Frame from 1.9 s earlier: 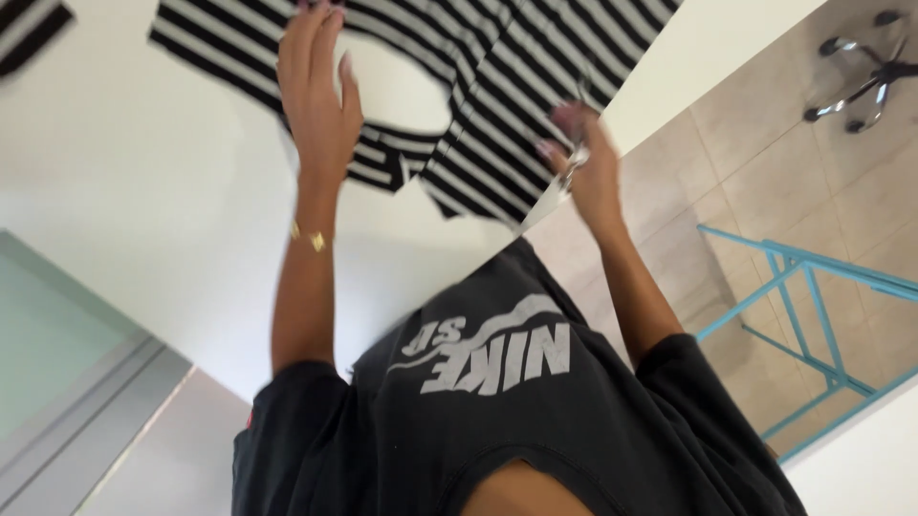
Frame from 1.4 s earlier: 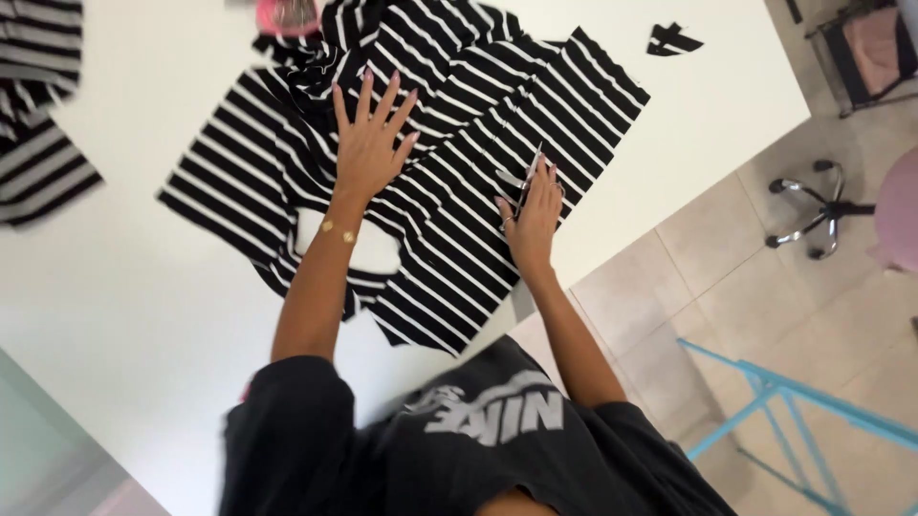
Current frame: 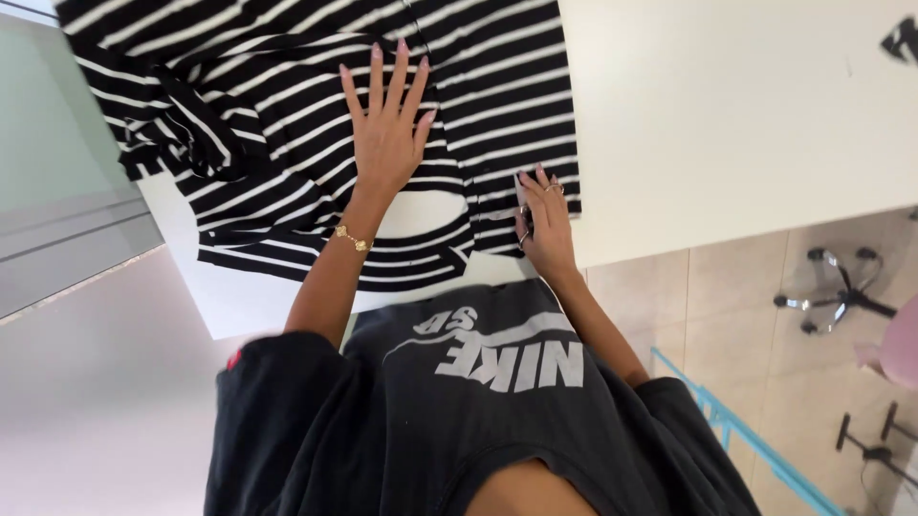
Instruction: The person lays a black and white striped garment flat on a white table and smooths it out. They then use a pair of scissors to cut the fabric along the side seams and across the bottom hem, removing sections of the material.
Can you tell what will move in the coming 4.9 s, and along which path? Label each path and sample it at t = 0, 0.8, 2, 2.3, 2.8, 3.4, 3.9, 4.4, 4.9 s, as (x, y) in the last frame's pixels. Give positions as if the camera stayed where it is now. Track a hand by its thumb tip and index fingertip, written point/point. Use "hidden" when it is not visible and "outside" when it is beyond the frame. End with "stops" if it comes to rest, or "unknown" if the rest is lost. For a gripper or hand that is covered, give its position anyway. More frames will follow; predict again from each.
black and white striped garment: (344, 122) (384, 166) (373, 251) (370, 250) (367, 253) (376, 251) stops
metal scissors: (524, 208) (550, 231) (512, 304) (510, 304) (505, 302) (508, 307) (504, 304) stops
left hand: (437, 102)/(420, 51) (446, 129)/(450, 126) (489, 265)/(486, 259) (487, 271)/(483, 268) (489, 262)/(488, 260) (489, 245)/(474, 250) (470, 255)/(480, 255) (490, 262)/(488, 259) (489, 265)/(486, 262)
right hand: (521, 205)/(520, 183) (539, 225)/(543, 208) (500, 328)/(499, 325) (495, 328)/(493, 323) stops

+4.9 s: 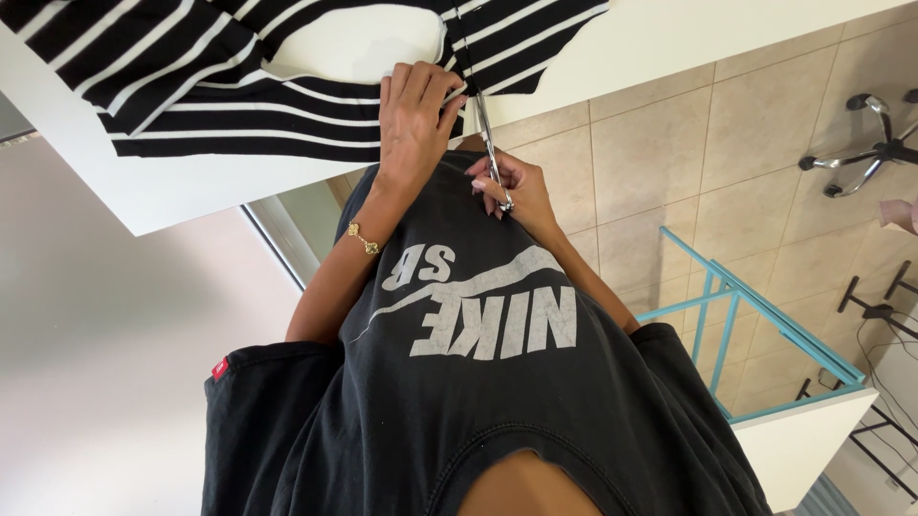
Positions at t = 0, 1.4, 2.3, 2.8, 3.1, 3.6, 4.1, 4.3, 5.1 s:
metal scissors: (488, 146) (490, 145) (490, 133) (491, 121) (494, 111) (498, 89) (498, 70) (498, 70) (491, 33)
left hand: (461, 93)/(455, 86) (471, 93)/(468, 91) (470, 91)/(470, 96) stops
right hand: (471, 180)/(471, 175) (469, 175)/(482, 178) (467, 161)/(478, 165) (470, 151)/(482, 157) (472, 140)/(481, 147) (480, 121)/(489, 126) (486, 104)/(495, 109) (486, 106)/(497, 110) (480, 68)/(492, 71)

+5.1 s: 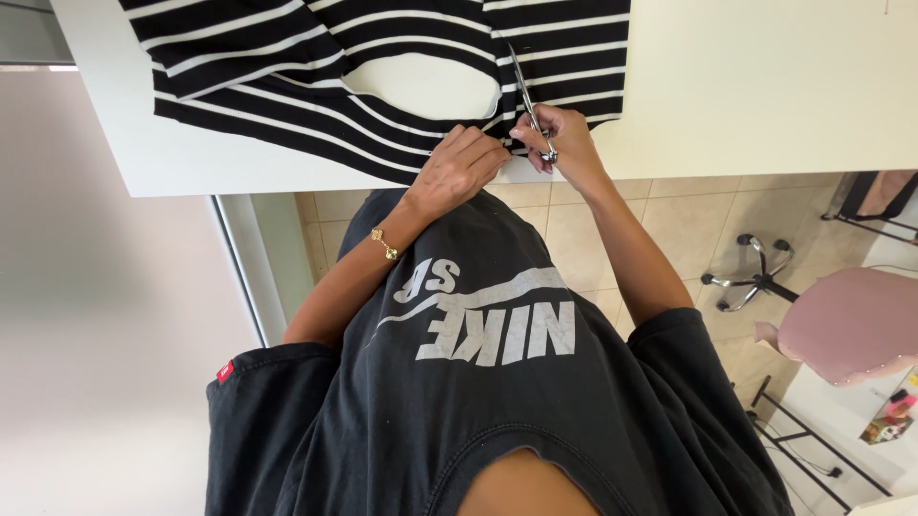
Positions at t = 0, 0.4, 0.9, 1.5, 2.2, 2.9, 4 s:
black and white striped garment: (366, 79) (373, 64) (373, 49) (386, 35) outside outside (430, 25)
metal scissors: (529, 106) (528, 90) (535, 76) (533, 58) (541, 70) (795, 234) (572, 116)
small striped fabric scrap: hidden hidden hidden hidden (505, 140) outside hidden
left hand: (507, 156)/(507, 155) (508, 158)/(507, 158) (510, 156)/(505, 158) (511, 156)/(505, 158) (520, 154)/(524, 152) (883, 91)/outside (488, 180)/(489, 150)
right hand: (514, 130)/(521, 135) (516, 122)/(522, 125) (522, 109)/(531, 110) (524, 100)/(534, 92) (531, 115)/(543, 100) (773, 225)/(769, 227) (559, 118)/(576, 102)

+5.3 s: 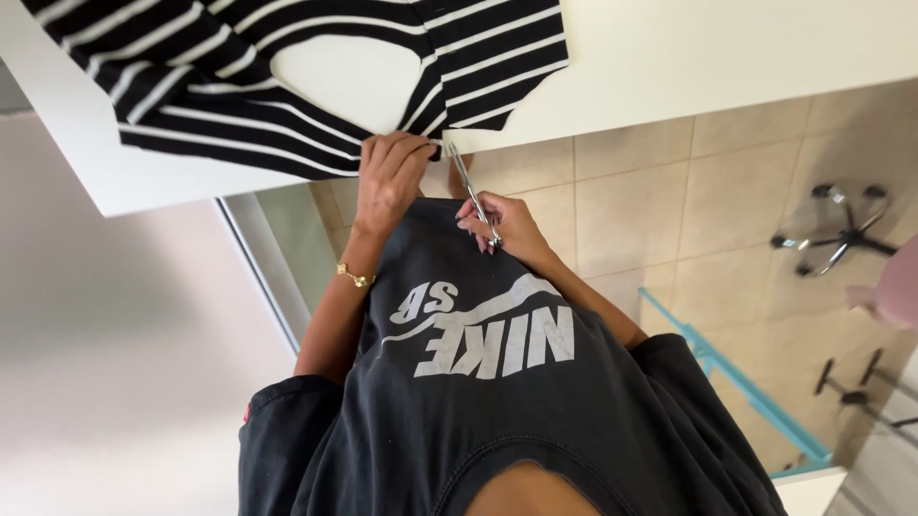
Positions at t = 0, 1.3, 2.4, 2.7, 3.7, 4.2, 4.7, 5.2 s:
black and white striped garment: (294, 64) (257, 28) (247, 15) (243, 16) (242, 13) outside (265, 14) (271, 18)
metal scissors: (472, 196) (456, 153) (459, 125) (459, 114) (451, 77) (462, 55) (462, 36) (457, 15)
left hand: (429, 153)/(434, 147) (415, 165)/(428, 160) (409, 167)/(425, 162) (405, 168)/(424, 160) (405, 169)/(424, 162) (416, 163)/(425, 161) (432, 163)/(429, 159) (442, 161)/(433, 160)
right hand: (461, 222)/(463, 213) (435, 178)/(443, 181) (443, 153)/(454, 160) (440, 141)/(453, 147) (437, 108)/(451, 115) (451, 93)/(466, 94) (457, 79)/(472, 73) (459, 63)/(471, 54)

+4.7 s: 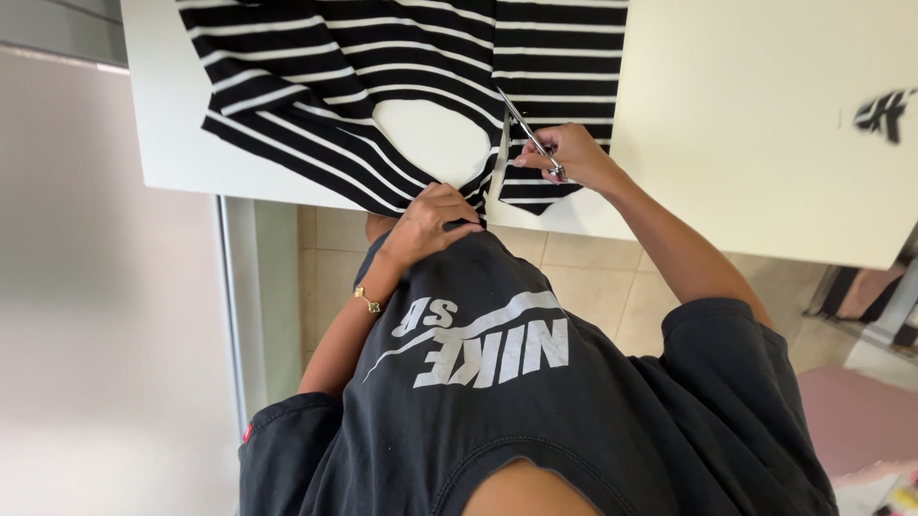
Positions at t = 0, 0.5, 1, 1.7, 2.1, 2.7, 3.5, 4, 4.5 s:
black and white striped garment: (409, 79) (410, 77) (416, 68) (413, 80) (388, 18) (381, 9) (383, 8) outside outside
metal scissors: (531, 136) (533, 120) (532, 114) (587, 154) (587, 163) (546, 158) (490, 133) (484, 116) (487, 104)
left hand: (481, 227)/(478, 222) (487, 227)/(479, 224) (487, 227)/(479, 224) (453, 121)/(457, 97) (474, 119)/(464, 71) (480, 98)/(463, 94) (476, 96)/(466, 98) (473, 102)/(464, 105) (472, 103)/(463, 107)
right hand: (517, 166)/(528, 165) (523, 155)/(533, 151) (522, 150)/(534, 147) (558, 167)/(561, 148) (566, 157)/(565, 145) (513, 180)/(526, 166) (468, 140)/(479, 150) (459, 133)/(473, 143) (460, 114)/(474, 130)

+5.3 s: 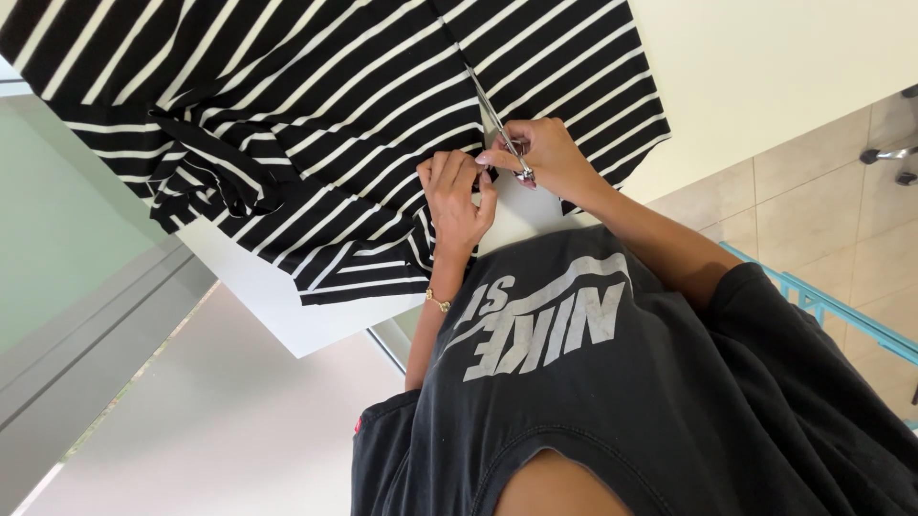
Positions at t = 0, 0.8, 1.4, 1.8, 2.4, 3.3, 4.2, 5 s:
black and white striped garment: (359, 122) (351, 123) (345, 121) (342, 124) (403, 149) (429, 170) (464, 193) (470, 192)
metal scissors: (501, 129) (489, 109) (485, 97) (535, 112) (717, 138) (684, 73) (696, 113) (695, 82)
left hand: (483, 170)/(485, 177) (484, 176)/(484, 181) (482, 177)/(483, 179) (447, 170)/(450, 175) (580, 196)/(598, 161) (615, 167)/(606, 133) (609, 171)/(613, 161) (635, 184)/(628, 170)
right hand: (476, 159)/(503, 163) (469, 142)/(490, 144) (461, 133)/(493, 139) (518, 147)/(534, 143) (679, 142)/(704, 129) (656, 119)/(661, 103) (673, 140)/(684, 108) (686, 111)/(692, 100)

